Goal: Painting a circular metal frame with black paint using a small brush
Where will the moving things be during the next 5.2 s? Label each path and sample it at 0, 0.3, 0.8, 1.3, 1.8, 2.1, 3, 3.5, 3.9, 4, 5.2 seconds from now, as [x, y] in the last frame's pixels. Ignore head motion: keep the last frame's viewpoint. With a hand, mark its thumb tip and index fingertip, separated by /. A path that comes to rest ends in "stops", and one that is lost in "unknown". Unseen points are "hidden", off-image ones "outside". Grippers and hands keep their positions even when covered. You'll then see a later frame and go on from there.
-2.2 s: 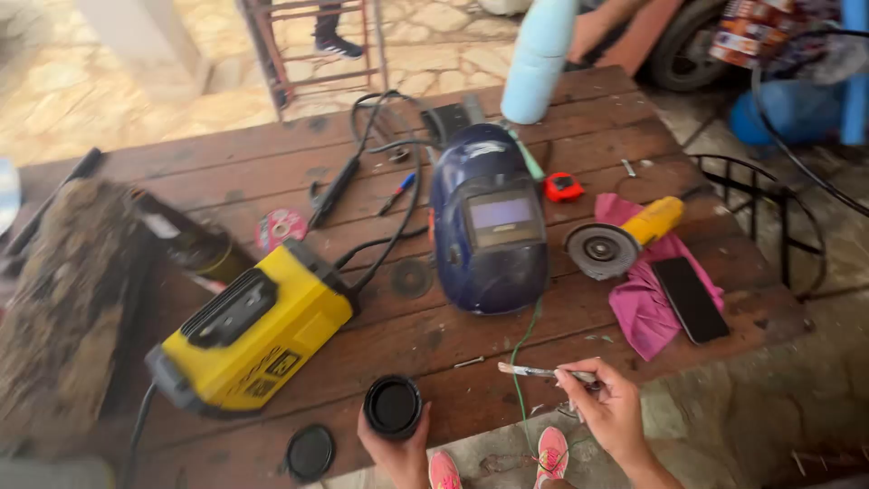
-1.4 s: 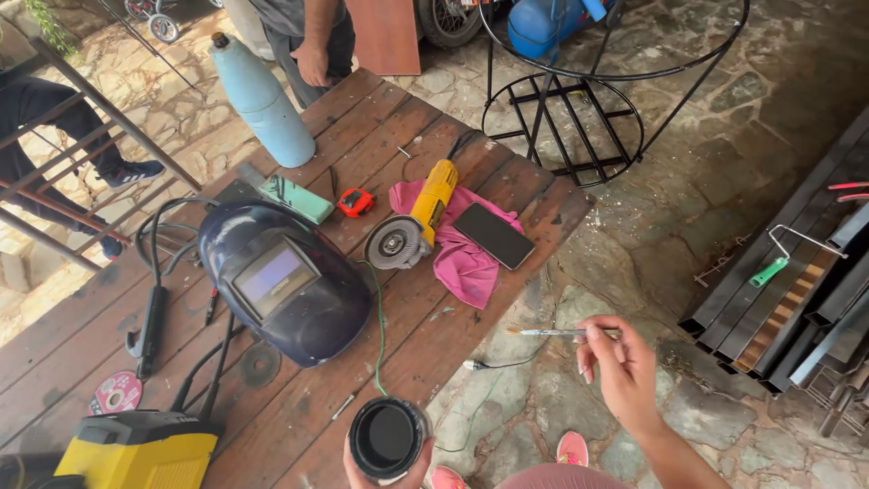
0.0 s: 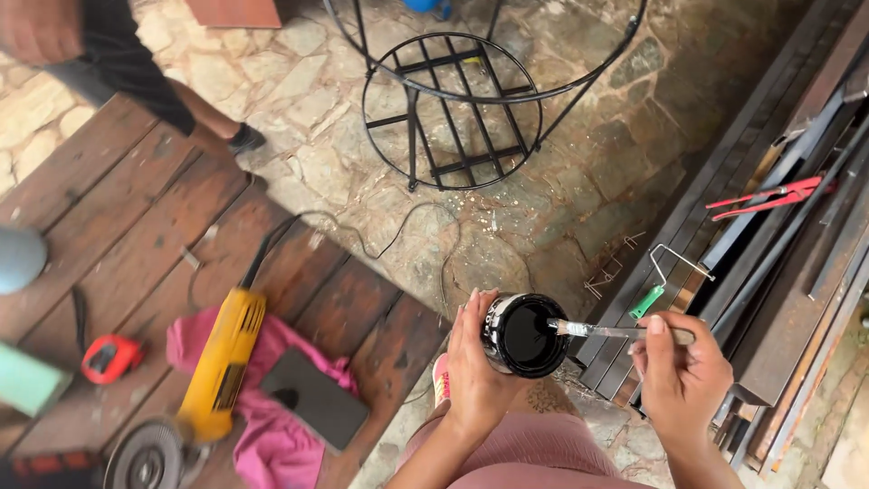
open can of black paint: [524, 334] [554, 251] [603, 141] [551, 51] [547, 48] [554, 65] [558, 75] [559, 77] [557, 75] [555, 75] [528, 73]
small paintbrush: [619, 331] [646, 239] [671, 111] [615, 74] [585, 99] [601, 76] [558, 110] [556, 106] [605, 88] [568, 100] [581, 78]
left hand: [540, 361]/[473, 299] [572, 276]/[508, 219] [623, 159]/[554, 115] [574, 73]/[509, 28] [575, 65]/[507, 30] [581, 81]/[513, 47] [585, 89]/[519, 56] [585, 91]/[520, 59] [582, 91]/[519, 55] [581, 91]/[517, 56] [543, 85]/[484, 62]
right hand: [652, 325]/[643, 324] [685, 225]/[673, 228] [705, 90]/[689, 103] [642, 62]/[634, 73] [587, 108]/[585, 100] [609, 74]/[604, 81] [570, 112]/[568, 107] [570, 109]/[565, 106] [607, 90]/[604, 86] [572, 101]/[569, 102] [590, 76]/[586, 81]

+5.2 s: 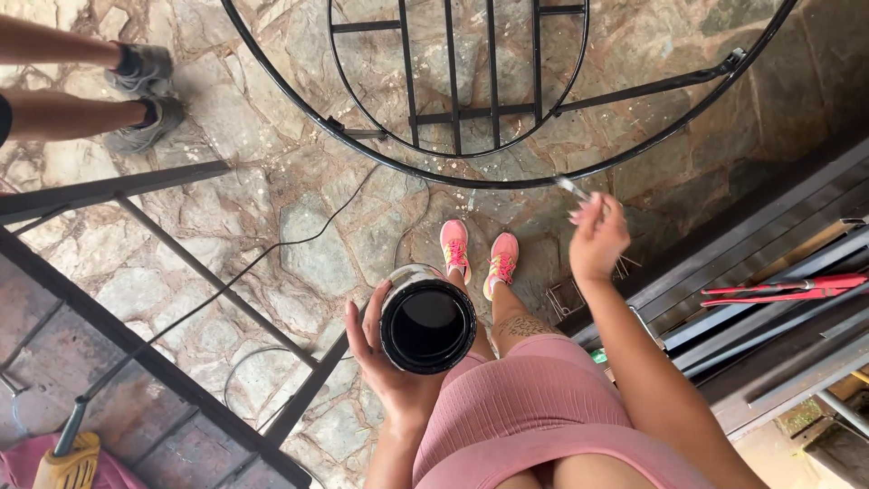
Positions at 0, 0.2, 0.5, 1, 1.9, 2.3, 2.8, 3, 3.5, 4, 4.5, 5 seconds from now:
open can of black paint: [426, 322] [421, 315] [415, 303] [405, 302] [442, 282] [504, 275] [499, 271] [504, 267] [568, 236] [641, 231] [561, 292] [567, 299]
small paintbrush: [578, 194] [531, 205] [572, 206] [560, 202] [666, 243] [590, 328] [607, 278] [627, 262] [711, 240] [798, 162] [713, 126] [679, 149]
left hand: [454, 327]/[349, 309] [450, 323]/[345, 298] [440, 316]/[336, 282] [433, 314]/[327, 281] [470, 305]/[369, 246] [520, 291]/[446, 240] [515, 290]/[438, 237] [519, 284]/[437, 234] [592, 280]/[489, 189] [671, 257]/[563, 191] [605, 302]/[486, 295] [614, 303]/[490, 304]
right hand: [591, 201]/[585, 198] [534, 216]/[536, 209] [575, 213]/[575, 206] [566, 210]/[564, 205] [719, 264]/[703, 258] [618, 353]/[608, 334] [672, 271]/[654, 276] [690, 250]/[675, 257] [790, 254]/[763, 229] [812, 171]/[822, 159] [717, 129]/[717, 129] [682, 156]/[686, 149]

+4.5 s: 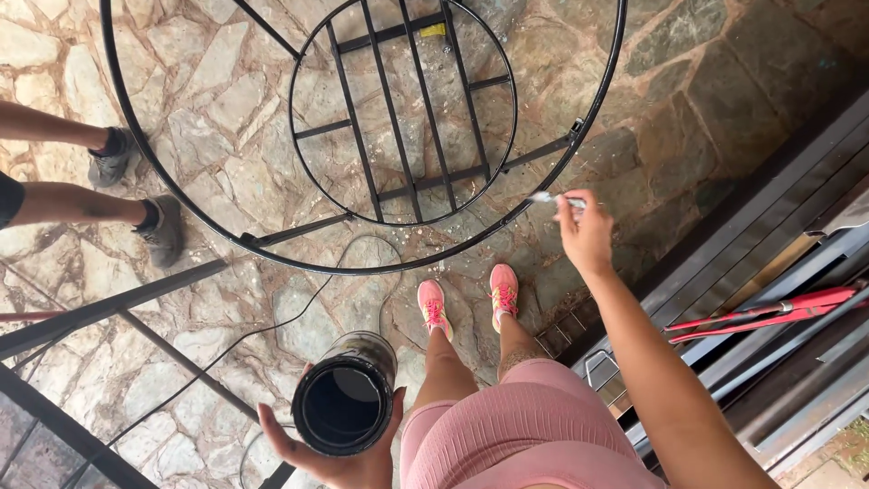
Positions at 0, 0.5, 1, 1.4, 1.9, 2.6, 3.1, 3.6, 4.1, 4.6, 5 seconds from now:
open can of black paint: [345, 398] [351, 404] [345, 413] [367, 408] [375, 416] [394, 416] [368, 410] [305, 374] [298, 337] [321, 318] [385, 295]
small paintbrush: [557, 200] [530, 224] [533, 225] [557, 209] [574, 198] [545, 216] [533, 212] [537, 203] [549, 212] [594, 151] [585, 150]
left hand: [400, 399]/[260, 415] [402, 400]/[267, 421] [399, 414]/[262, 432] [418, 408]/[287, 424] [429, 409]/[296, 435] [446, 405]/[313, 439] [388, 416]/[296, 419] [359, 372]/[227, 387] [345, 344]/[221, 341] [368, 329]/[242, 321] [436, 296]/[306, 305]
right hand: [558, 202]/[563, 200] [536, 230]/[536, 224] [540, 222]/[543, 221] [569, 211]/[568, 204] [581, 205]/[580, 197] [555, 226]/[547, 220] [537, 203]/[537, 205] [537, 189]/[546, 191] [553, 215]/[548, 208] [596, 149]/[596, 148] [583, 140]/[586, 151]

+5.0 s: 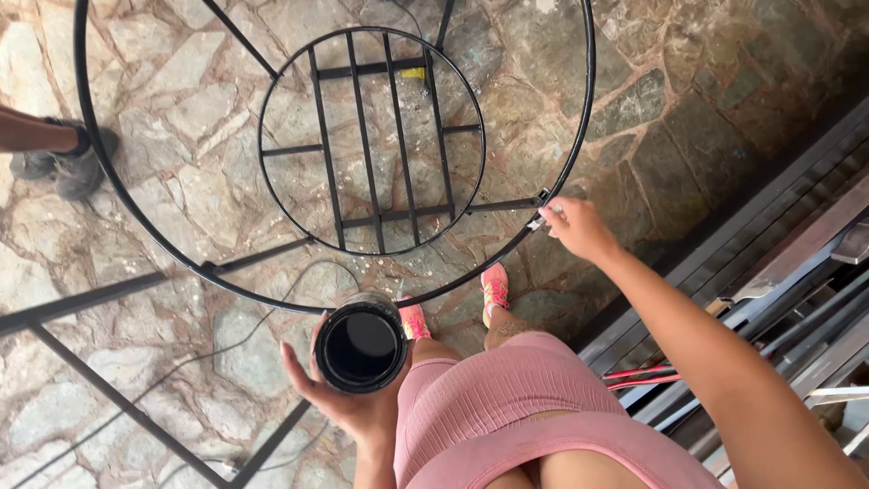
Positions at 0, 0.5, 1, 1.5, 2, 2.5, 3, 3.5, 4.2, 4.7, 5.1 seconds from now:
open can of black paint: [361, 345] [397, 366] [436, 369] [478, 360] [507, 354] [560, 323] [533, 329] [506, 294] [543, 231] [582, 286] [611, 308]
small paintbrush: [547, 215] [532, 232] [593, 165] [607, 164] [622, 145] [717, 295] [617, 327] [600, 262] [700, 146] [610, 145] [629, 100]
left hand: [409, 348]/[281, 352] [441, 366]/[321, 380] [478, 363]/[361, 385] [523, 356]/[407, 375] [546, 343]/[439, 370] [590, 331]/[495, 327] [558, 329]/[467, 334] [540, 312]/[428, 282] [576, 260]/[464, 216] [622, 283]/[517, 300] [642, 293]/[559, 338]
right hand: [546, 206]/[547, 215] [527, 230]/[529, 234] [599, 167]/[592, 167] [613, 169]/[608, 164] [629, 148]/[624, 144] [745, 282]/[737, 282] [634, 317]/[632, 319] [616, 251]/[615, 242] [724, 148]/[722, 135] [618, 131]/[613, 134] [631, 104]/[625, 99]

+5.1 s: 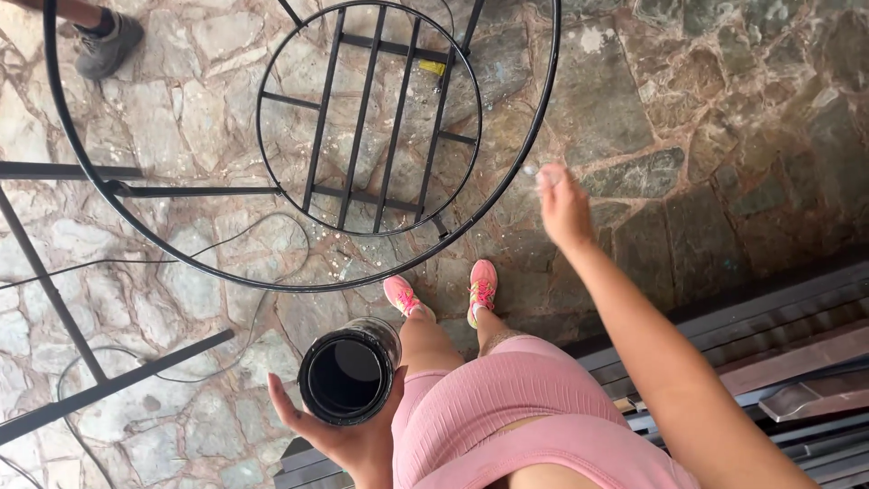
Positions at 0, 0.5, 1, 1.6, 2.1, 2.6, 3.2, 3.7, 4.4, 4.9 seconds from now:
open can of black paint: [349, 374] [362, 380] [348, 390] [338, 396] [345, 397] [360, 380] [392, 352] [402, 332] [392, 277] [485, 219]
small paintbrush: [539, 175] [511, 202] [496, 227] [476, 244] [531, 172] [557, 120] [568, 123] [561, 164] [528, 192] [623, 165]
left hand: [396, 371]/[270, 382] [413, 383]/[279, 386] [399, 393]/[270, 396] [389, 398]/[258, 401] [397, 396]/[266, 403] [412, 379]/[282, 386] [442, 354]/[316, 353] [452, 336]/[325, 332] [436, 289]/[317, 261] [517, 246]/[423, 189]
right hand: [538, 180]/[537, 173] [516, 208]/[511, 213] [506, 226]/[504, 220] [489, 242]/[485, 237] [539, 174]/[535, 170] [560, 117]/[557, 118] [579, 122]/[577, 119] [568, 167]/[565, 162] [538, 196]/[534, 189] [648, 154]/[645, 149]

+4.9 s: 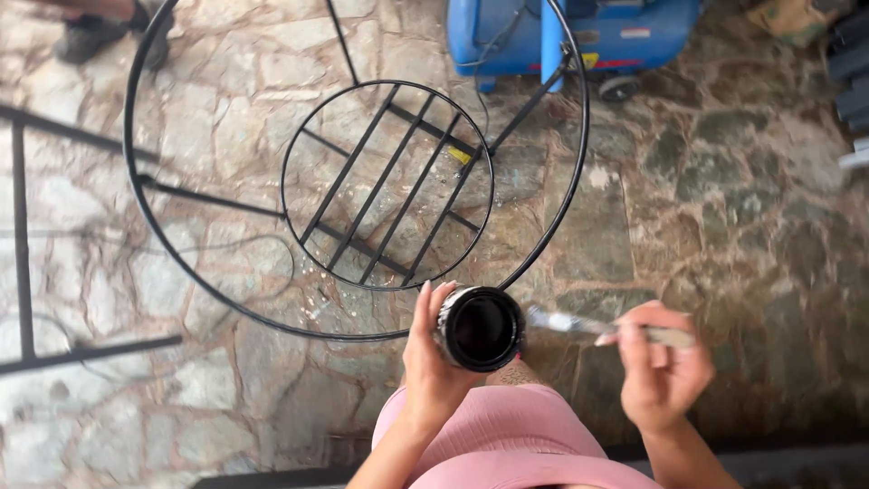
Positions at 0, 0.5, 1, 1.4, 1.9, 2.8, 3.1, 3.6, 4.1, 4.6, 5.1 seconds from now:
open can of black paint: [478, 329] [575, 315] [604, 300] [577, 304] [549, 357] [539, 371] [521, 364] [487, 318] [471, 295] [513, 275] [603, 246]
small paintbrush: [607, 329] [656, 298] [706, 264] [650, 188] [609, 169] [565, 247] [589, 212] [584, 222] [570, 235] [598, 155] [625, 109]
left hand: [500, 361]/[432, 286] [596, 329]/[519, 298] [630, 320]/[545, 286] [608, 326]/[511, 293] [582, 353]/[491, 364] [575, 366]/[477, 385] [561, 363]/[458, 373] [521, 318]/[423, 320] [508, 301]/[409, 293] [547, 271]/[456, 279] [633, 243]/[551, 255]
right hand: [628, 327]/[626, 322] [665, 290]/[660, 292] [725, 250]/[716, 250] [669, 175]/[662, 177] [612, 168]/[610, 167] [573, 250]/[569, 248] [595, 214]/[592, 212] [591, 217]/[587, 218] [578, 229]/[573, 231] [611, 159]/[601, 164] [629, 111]/[625, 110]

